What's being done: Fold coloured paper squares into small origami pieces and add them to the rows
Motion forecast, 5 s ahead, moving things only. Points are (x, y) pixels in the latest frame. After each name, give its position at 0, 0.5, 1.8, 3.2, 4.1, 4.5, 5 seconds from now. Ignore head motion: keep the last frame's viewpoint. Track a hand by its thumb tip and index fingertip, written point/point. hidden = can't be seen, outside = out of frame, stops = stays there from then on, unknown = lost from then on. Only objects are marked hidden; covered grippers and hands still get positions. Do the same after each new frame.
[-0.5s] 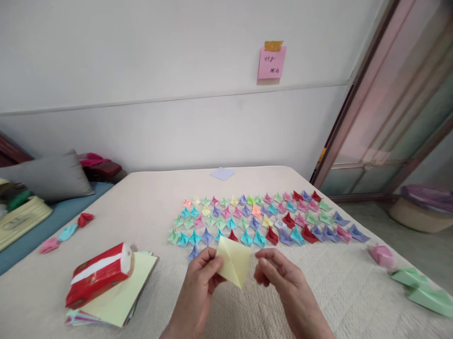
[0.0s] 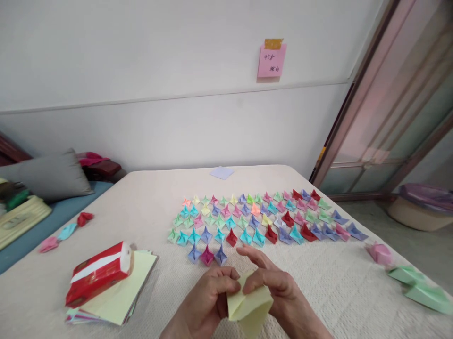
pale yellow origami paper: (250, 303) (247, 284) (247, 281) (246, 289) (243, 277) (241, 277) (238, 270)
left hand: (241, 287)/(239, 290) (244, 284)/(241, 286) (237, 282)/(238, 288) (239, 276)/(240, 285) (248, 279)/(246, 285) (244, 277)/(242, 283) (241, 272)/(243, 274)
right hand: (242, 293)/(245, 297) (250, 287)/(255, 290) (251, 281)/(249, 270) (248, 279)/(252, 296) (248, 273)/(253, 287) (254, 268)/(257, 283) (257, 263)/(260, 280)

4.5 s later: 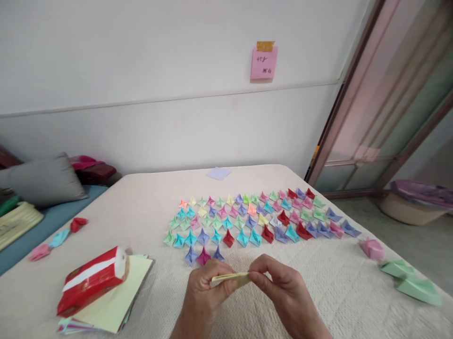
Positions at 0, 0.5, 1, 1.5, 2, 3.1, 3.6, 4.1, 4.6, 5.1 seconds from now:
pale yellow origami paper: (236, 278) (234, 271) (241, 272) (240, 270) (243, 274) (244, 284) (242, 280) (239, 275) (242, 277) (239, 281)
left hand: (239, 278)/(238, 284) (236, 273)/(239, 275) (247, 286)/(242, 278) (234, 279)/(232, 284) (237, 278)/(238, 277) (238, 272)/(241, 279) (243, 292)/(241, 274) (243, 287)/(243, 276) (237, 283)/(233, 272) (245, 286)/(252, 286)
right hand: (249, 269)/(252, 283) (252, 263)/(256, 280) (249, 265)/(253, 283) (250, 270)/(252, 269) (245, 277)/(250, 281) (247, 276)/(253, 289) (247, 275)/(249, 283) (246, 268)/(253, 279) (247, 267)/(253, 273) (245, 268)/(252, 278)

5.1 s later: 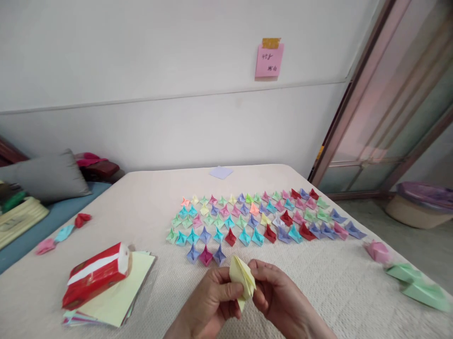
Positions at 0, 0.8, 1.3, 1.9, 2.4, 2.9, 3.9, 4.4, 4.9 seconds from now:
pale yellow origami paper: (242, 280) (242, 279) (242, 276) (242, 280) (242, 278) (242, 277) (240, 271) (242, 270) (241, 267)
left hand: (248, 285)/(255, 285) (245, 281)/(247, 280) (241, 271)/(235, 277) (241, 275)/(236, 274) (237, 275)/(237, 277) (238, 275)/(239, 280) (240, 271)/(240, 270) (236, 274)/(242, 279) (240, 281)/(239, 280)
right hand: (248, 267)/(255, 277) (243, 272)/(253, 283) (243, 273)/(251, 273) (241, 275)/(246, 279) (246, 275)/(246, 279) (246, 276)/(250, 282) (243, 270)/(245, 275) (250, 276)/(254, 281) (248, 277)/(249, 279)

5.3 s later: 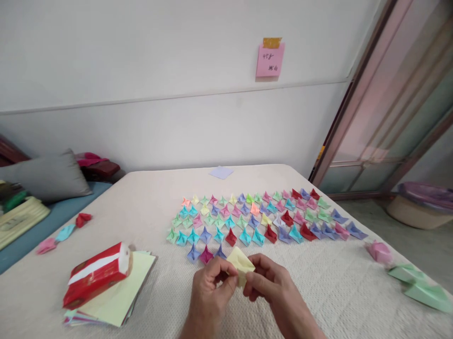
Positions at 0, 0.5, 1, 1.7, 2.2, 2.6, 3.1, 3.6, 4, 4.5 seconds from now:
pale yellow origami paper: (240, 265) (242, 266) (240, 267) (240, 267) (236, 269) (238, 267) (239, 265) (240, 268) (241, 268) (237, 279)
left hand: (237, 276)/(236, 281) (238, 277)/(238, 281) (235, 266)/(232, 253) (233, 263)/(230, 250) (238, 271)/(230, 249) (239, 269)/(237, 270) (236, 262)/(239, 271) (237, 266)/(232, 280) (238, 271)/(229, 266) (240, 268)/(238, 282)
right hand: (243, 272)/(243, 270) (245, 265)/(249, 282) (246, 262)/(248, 282) (245, 260)/(247, 280) (240, 265)/(248, 285) (243, 266)/(246, 279) (244, 261)/(243, 272) (244, 265)/(252, 275) (244, 263)/(259, 270) (243, 273)/(251, 280)

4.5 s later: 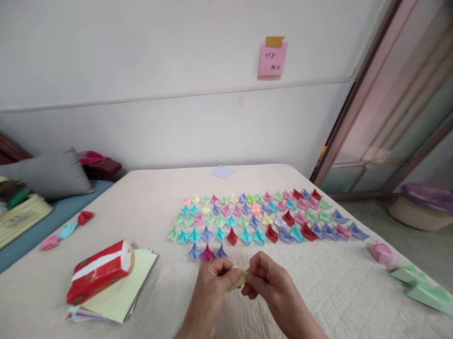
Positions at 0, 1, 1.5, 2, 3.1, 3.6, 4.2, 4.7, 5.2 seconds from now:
pale yellow origami paper: (239, 278) (241, 265) (242, 273) (242, 271) (244, 269) (243, 267) (244, 271) (247, 278) (246, 277)
left hand: (243, 267)/(240, 281) (238, 267)/(239, 255) (236, 265)/(243, 268) (240, 269)/(236, 268) (249, 272)/(243, 285) (242, 270)/(243, 280) (243, 272)/(246, 285) (244, 270)/(249, 276) (242, 270)/(236, 262)
right hand: (245, 272)/(254, 279) (249, 269)/(243, 274) (247, 272)/(239, 272) (248, 270)/(246, 281) (255, 266)/(255, 268) (259, 270)/(252, 275) (250, 272)/(248, 281) (250, 272)/(254, 286) (250, 271)/(254, 280)

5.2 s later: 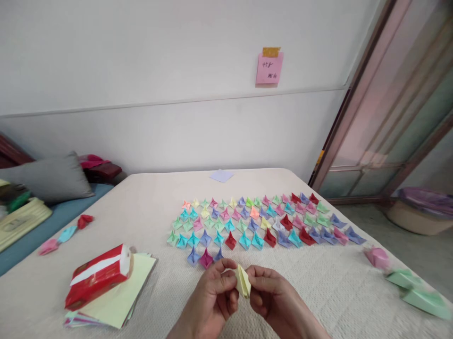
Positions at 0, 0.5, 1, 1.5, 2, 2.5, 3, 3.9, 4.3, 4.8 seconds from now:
pale yellow origami paper: (243, 281) (242, 277) (241, 276) (242, 280) (240, 273) (242, 276) (242, 279) (239, 276) (242, 272) (238, 272)
left hand: (239, 274)/(234, 266) (236, 273)/(233, 267) (236, 272)/(234, 263) (242, 276)/(234, 284) (245, 277)/(241, 279) (244, 275)/(240, 270) (243, 280)/(242, 278) (236, 280)/(237, 279) (237, 280)/(241, 278) (241, 278)/(231, 271)
right hand: (247, 275)/(251, 284) (246, 270)/(250, 279) (245, 270)/(249, 282) (241, 273)/(246, 282) (242, 274)/(246, 272) (240, 272)/(247, 287) (242, 279)/(247, 281) (244, 283)/(244, 288) (247, 283)/(244, 287) (238, 275)/(241, 286)

